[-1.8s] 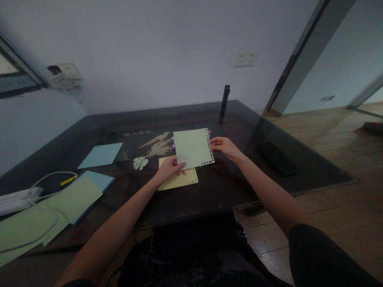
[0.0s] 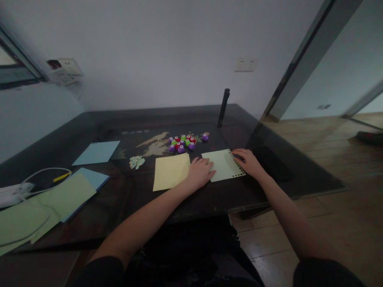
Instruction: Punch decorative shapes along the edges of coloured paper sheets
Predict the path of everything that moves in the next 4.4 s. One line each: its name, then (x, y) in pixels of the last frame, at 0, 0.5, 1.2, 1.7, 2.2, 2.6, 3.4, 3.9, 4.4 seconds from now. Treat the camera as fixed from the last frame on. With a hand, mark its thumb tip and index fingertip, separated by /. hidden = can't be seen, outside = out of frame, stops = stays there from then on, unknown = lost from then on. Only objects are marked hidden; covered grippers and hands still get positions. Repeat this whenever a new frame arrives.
yellow perforated paper sheet: (172, 171) (172, 171) (172, 171) (172, 171) (172, 171) (172, 171) (170, 171) (166, 166) (172, 149)
left hand: (214, 171)/(213, 164) (214, 171)/(213, 164) (213, 171)/(213, 163) (214, 169)/(214, 162) (166, 156)/(169, 153) (170, 165)/(167, 155) (166, 162)/(167, 156) (161, 150)/(159, 148) (166, 153)/(167, 152)
right hand: (236, 158)/(231, 154) (233, 160)/(227, 155) (232, 161)/(227, 155) (232, 160)/(228, 154) (201, 154)/(198, 150) (184, 163)/(185, 153) (185, 161)/(186, 158) (181, 162)/(181, 160) (186, 150)/(185, 149)

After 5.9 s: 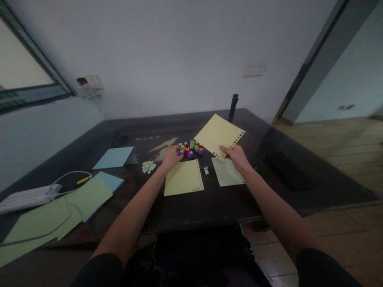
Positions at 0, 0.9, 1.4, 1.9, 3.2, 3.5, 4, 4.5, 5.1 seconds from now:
yellow perforated paper sheet: (220, 136) (217, 137) (214, 136) (213, 136) (212, 136) (206, 140) stops
small purple craft punch: (180, 151) (191, 151) (200, 158) (202, 160) stops
left hand: (182, 155)/(181, 150) (196, 156)/(195, 149) (200, 157)/(201, 154) (204, 161)/(204, 159) (204, 160)/(203, 158) (204, 161)/(204, 160) stops
right hand: (219, 147)/(220, 146) (216, 149)/(217, 148) (211, 152)/(213, 151) (211, 152)/(212, 152) (211, 152)/(212, 153) (208, 155)/(210, 157) (207, 159)/(207, 155) stops

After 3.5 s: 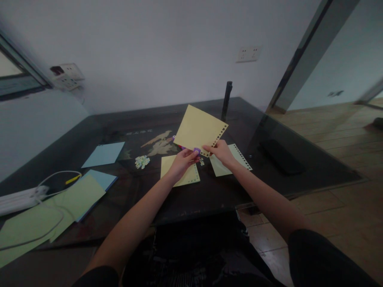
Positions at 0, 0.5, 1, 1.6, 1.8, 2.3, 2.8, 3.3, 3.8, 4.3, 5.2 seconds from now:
right hand: (202, 147)/(205, 148) (201, 150)/(201, 146) (202, 151)/(202, 144) (202, 151)/(201, 143) (203, 151)/(202, 144) (202, 151)/(201, 143) (202, 151)/(202, 142) (202, 151)/(202, 142) (204, 151)/(203, 142) (206, 153)/(206, 143) (207, 152)/(206, 144)

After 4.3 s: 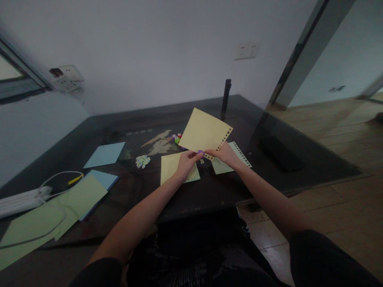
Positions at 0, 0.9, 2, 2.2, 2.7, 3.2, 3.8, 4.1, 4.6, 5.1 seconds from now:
yellow perforated paper sheet: (205, 133) (205, 133) (212, 127) (212, 126) (222, 121) (232, 145) (227, 156) stops
small purple craft punch: (200, 152) (201, 152) (199, 154) (198, 153) (196, 153) (201, 154) (206, 142) (208, 136) (211, 135) (212, 134)
left hand: (204, 153)/(204, 154) (204, 154)/(204, 154) (200, 160)/(202, 149) (200, 156)/(200, 147) (198, 152)/(200, 146) (204, 159)/(204, 153) (207, 146)/(207, 141) (209, 140)/(208, 136) (212, 138)/(211, 131) (215, 165)/(217, 161)
right hand: (206, 151)/(205, 141) (207, 151)/(205, 142) (210, 144)/(209, 142) (212, 143)/(211, 140) (227, 132)/(228, 129) (241, 152)/(243, 143) (240, 160)/(240, 143) (240, 159)/(239, 146) (243, 157)/(240, 151) (242, 155)/(240, 152)

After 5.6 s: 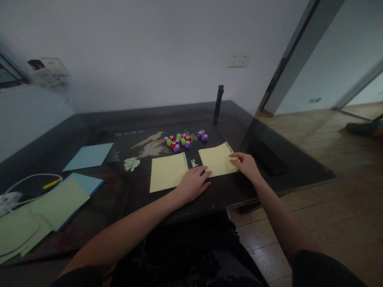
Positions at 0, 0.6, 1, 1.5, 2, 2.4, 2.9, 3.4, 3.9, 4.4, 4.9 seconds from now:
left hand: (209, 182)/(211, 173) (208, 182)/(209, 172) (209, 182)/(210, 172) (209, 182)/(210, 173) (209, 182)/(210, 173) (209, 182)/(210, 172) (163, 157)/(164, 154) (169, 165)/(166, 155) (169, 165)/(166, 155) (162, 160)/(166, 154) (158, 154)/(158, 152)
right hand: (231, 160)/(230, 157) (230, 161)/(229, 158) (229, 162)/(229, 159) (229, 162)/(229, 160) (230, 163)/(229, 158) (230, 162)/(229, 158) (192, 153)/(190, 152) (182, 159)/(181, 153) (181, 160)/(180, 154) (182, 160)/(181, 154) (181, 158)/(183, 156)

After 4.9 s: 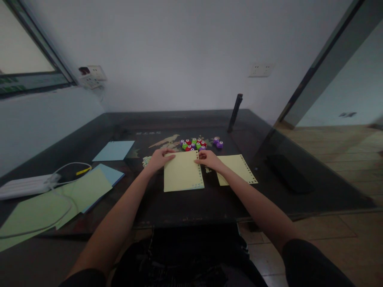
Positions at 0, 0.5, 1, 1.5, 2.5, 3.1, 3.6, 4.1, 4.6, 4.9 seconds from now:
yellow perforated paper sheet: (183, 170) (185, 156) (188, 148) (169, 138) (176, 140) (190, 144) (188, 142) (192, 143) stops
small lime green craft punch: (198, 147) (198, 147) (198, 147) (198, 147) hidden (210, 154) stops
left hand: (175, 156)/(174, 154) (173, 149)/(172, 145) (184, 163)/(185, 165) (175, 152)/(177, 150) (181, 155)/(181, 151) (195, 159)/(197, 157) (193, 159)/(195, 158) (195, 161)/(197, 160) stops
right hand: (195, 162)/(198, 160) (198, 155)/(201, 156) (201, 149)/(202, 150) (210, 142)/(208, 147) (198, 146)/(200, 142) (209, 157)/(209, 151) (208, 158)/(209, 152) (206, 160)/(209, 155) stops

